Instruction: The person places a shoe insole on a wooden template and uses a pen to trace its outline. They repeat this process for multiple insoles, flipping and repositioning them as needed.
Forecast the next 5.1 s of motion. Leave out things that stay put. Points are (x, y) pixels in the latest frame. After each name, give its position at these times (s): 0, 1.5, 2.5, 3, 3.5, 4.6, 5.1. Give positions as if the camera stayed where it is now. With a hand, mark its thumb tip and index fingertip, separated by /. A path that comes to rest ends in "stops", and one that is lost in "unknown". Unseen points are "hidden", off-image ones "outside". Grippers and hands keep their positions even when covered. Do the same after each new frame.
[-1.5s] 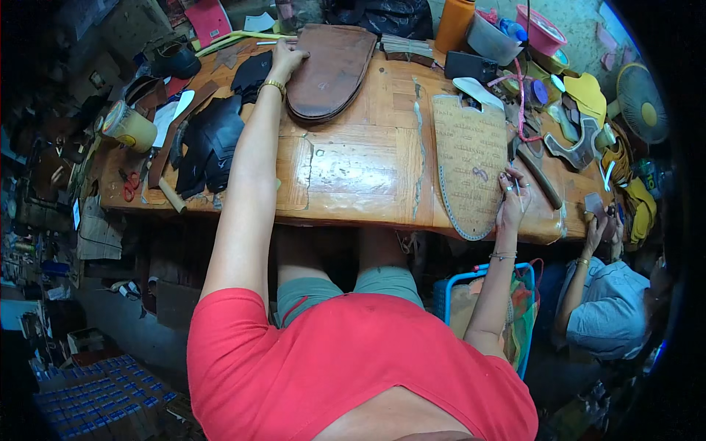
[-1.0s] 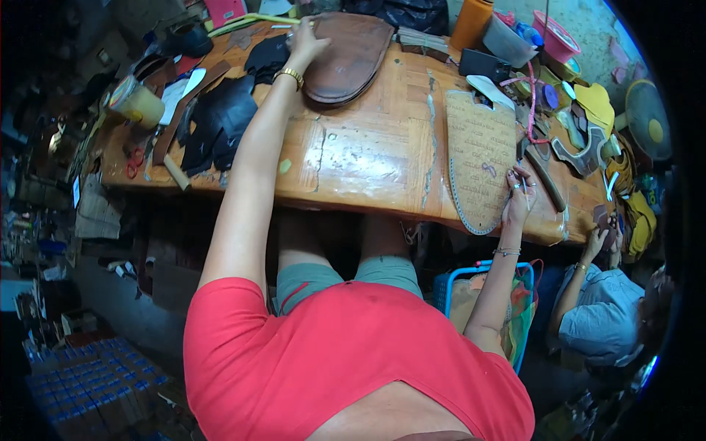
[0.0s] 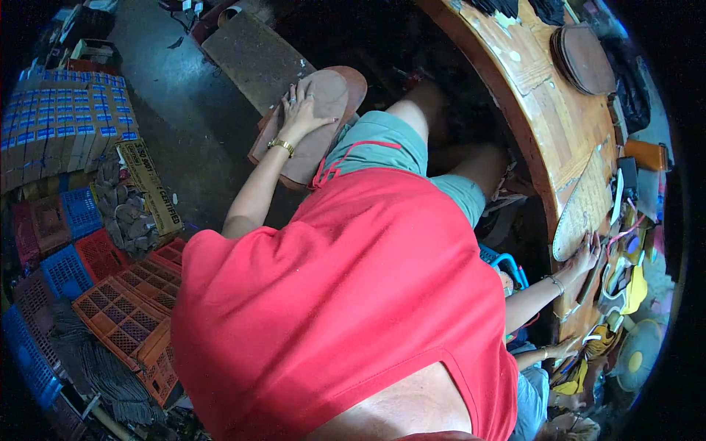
tan cardboard template with perforated edge: (584, 207) (584, 207) (584, 207) (584, 207) (584, 207) (582, 218) (596, 190)
thin silver pen: hidden hidden (587, 275) (592, 161) (588, 149) hidden hidden
brown rounded leather piece: (310, 123) (576, 142) (574, 156) (574, 153) hidden hidden (573, 148)
left hand: (335, 121)/(308, 86) (572, 194)/(575, 196) (535, 158)/(573, 124) (538, 156)/(570, 118) unknown
right hand: (588, 234)/(595, 232) (587, 259)/(592, 260) (601, 267)/(605, 264) (607, 165)/(593, 146) (579, 130)/(578, 132) (597, 241)/(593, 247) (605, 215)/(608, 223)

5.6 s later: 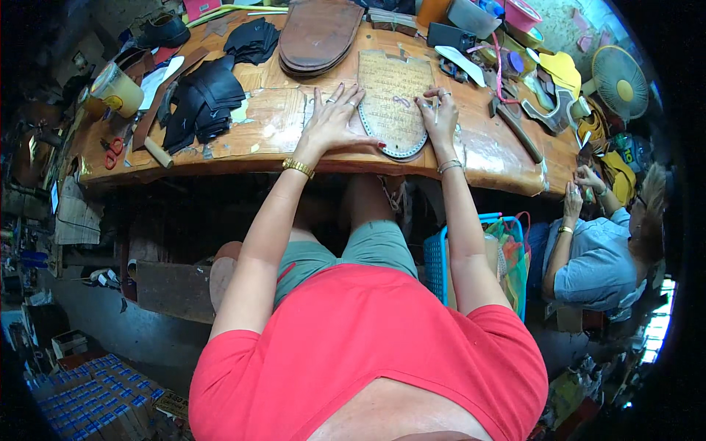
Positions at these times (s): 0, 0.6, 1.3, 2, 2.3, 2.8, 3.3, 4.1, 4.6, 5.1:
thin silver pen: (437, 110) (447, 111) (446, 112) (447, 117) (447, 117) (448, 117) (448, 117) (447, 118) (448, 120) (451, 125)
left hand: (375, 147)/(361, 88) (378, 150)/(365, 92) (376, 149)/(366, 91) (377, 151)/(366, 91) (378, 151)/(365, 95) (377, 149)/(365, 95) (377, 151)/(365, 96) (381, 104)/(368, 93) (390, 102)/(380, 75) (390, 109)/(382, 71)
right hand: (419, 99)/(428, 95) (422, 110)/(431, 104) (420, 111)/(431, 104) (420, 111)/(431, 106) stops

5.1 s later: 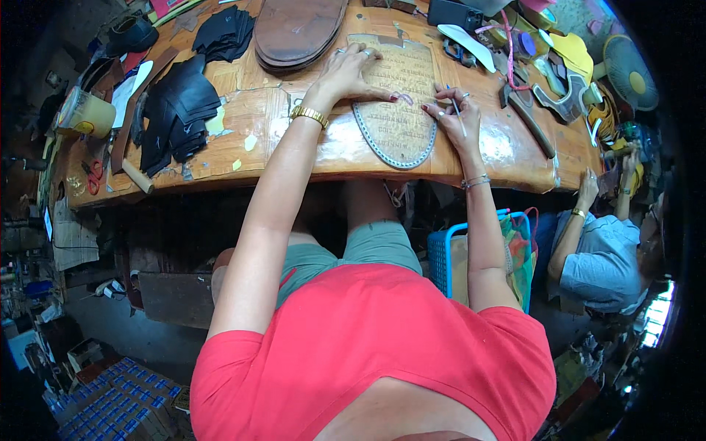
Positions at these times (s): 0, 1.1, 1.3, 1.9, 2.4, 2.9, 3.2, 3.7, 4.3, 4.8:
thin silver pen: (459, 117) (457, 115) (456, 105) (387, 21) (367, 14) (390, 20) (393, 20) (392, 26) (419, 33) (415, 28)
right hand: (426, 107)/(438, 100) (426, 107)/(439, 101) (441, 98)/(439, 93) (376, 20)/(370, 24) (351, 26)/(355, 25) (377, 30)/(380, 29) (380, 29)/(383, 29) (380, 36)/(384, 34) (404, 42)/(408, 42) (406, 32)/(410, 33)

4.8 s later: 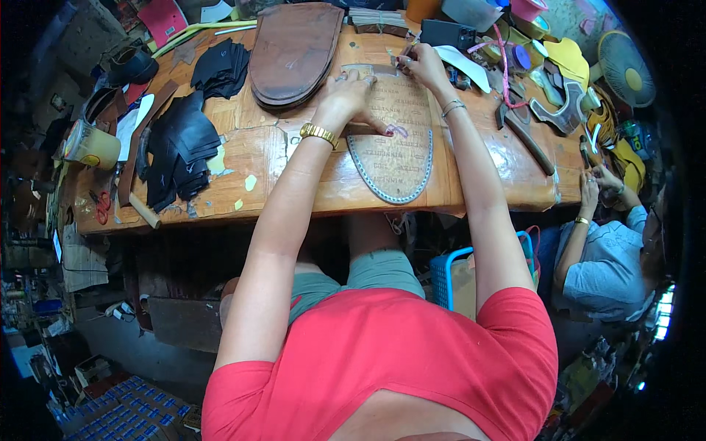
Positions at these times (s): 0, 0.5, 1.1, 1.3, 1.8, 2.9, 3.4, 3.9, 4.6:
thin silver pen: (409, 52) (431, 54) (466, 94) (456, 117) (451, 117) (450, 127) (444, 137) (452, 139) (446, 148)
left hand: (384, 137)/(370, 80) (383, 137)/(371, 78) (385, 131)/(377, 90) (390, 131)/(394, 103) (392, 143)/(402, 113) stops
right hand: (400, 57)/(404, 58) (418, 62)/(421, 67) (455, 92)/(448, 95) (448, 115)/(443, 119) (438, 121)/(435, 124) (443, 127)/(439, 131) (435, 136)/(434, 137) (439, 140)/(438, 144) (431, 152)/(433, 155)

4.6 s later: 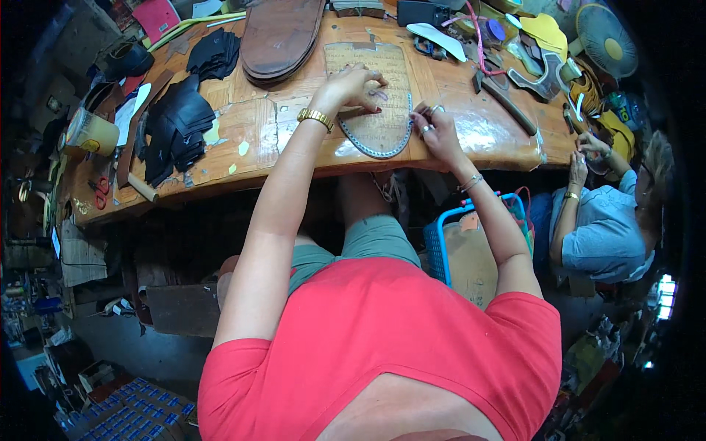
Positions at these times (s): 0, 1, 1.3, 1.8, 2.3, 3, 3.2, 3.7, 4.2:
thin silver pen: (427, 111) (438, 111) (431, 108) (419, 119) (421, 119) (414, 124) (416, 121) (406, 127) (405, 126)
right hand: (413, 116)/(415, 119) (431, 109)/(427, 112) (419, 112)/(417, 117) (410, 123)/(413, 128) (409, 125)/(412, 129) (403, 133)/(405, 135) (406, 131)/(406, 135) (397, 138)/(399, 140) (392, 138)/(394, 140)

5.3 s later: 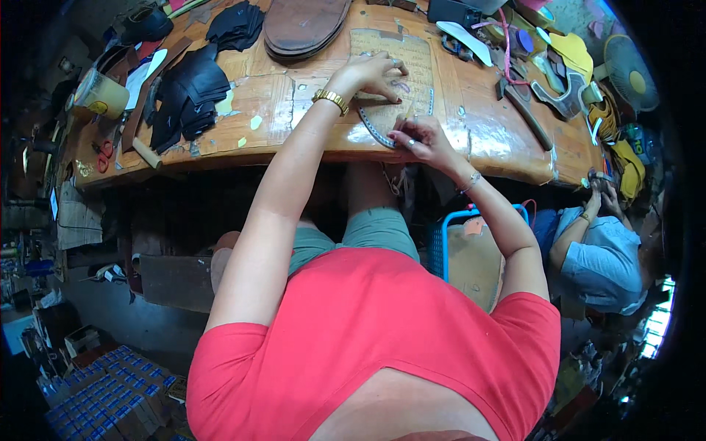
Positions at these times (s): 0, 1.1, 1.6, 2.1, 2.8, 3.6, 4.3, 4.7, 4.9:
thin silver pen: (403, 122) (389, 116) (389, 108) (385, 103) (386, 102) (385, 109) (378, 89) (388, 80) (379, 89)
left hand: (394, 103)/(404, 73) (370, 74)/(387, 67) (372, 74)/(388, 67) (375, 75)/(387, 68) (374, 76)/(387, 67) (376, 75)/(386, 67) (364, 80)/(367, 70) (367, 125)/(364, 87) (367, 128)/(363, 87)
right hand: (394, 135)/(395, 136) (380, 128)/(384, 131) (379, 120)/(380, 124) (374, 114)/(373, 119) (375, 113)/(377, 119) (367, 116)/(370, 115) (366, 108)/(369, 111) (371, 98)/(371, 103) (365, 103)/(368, 107)

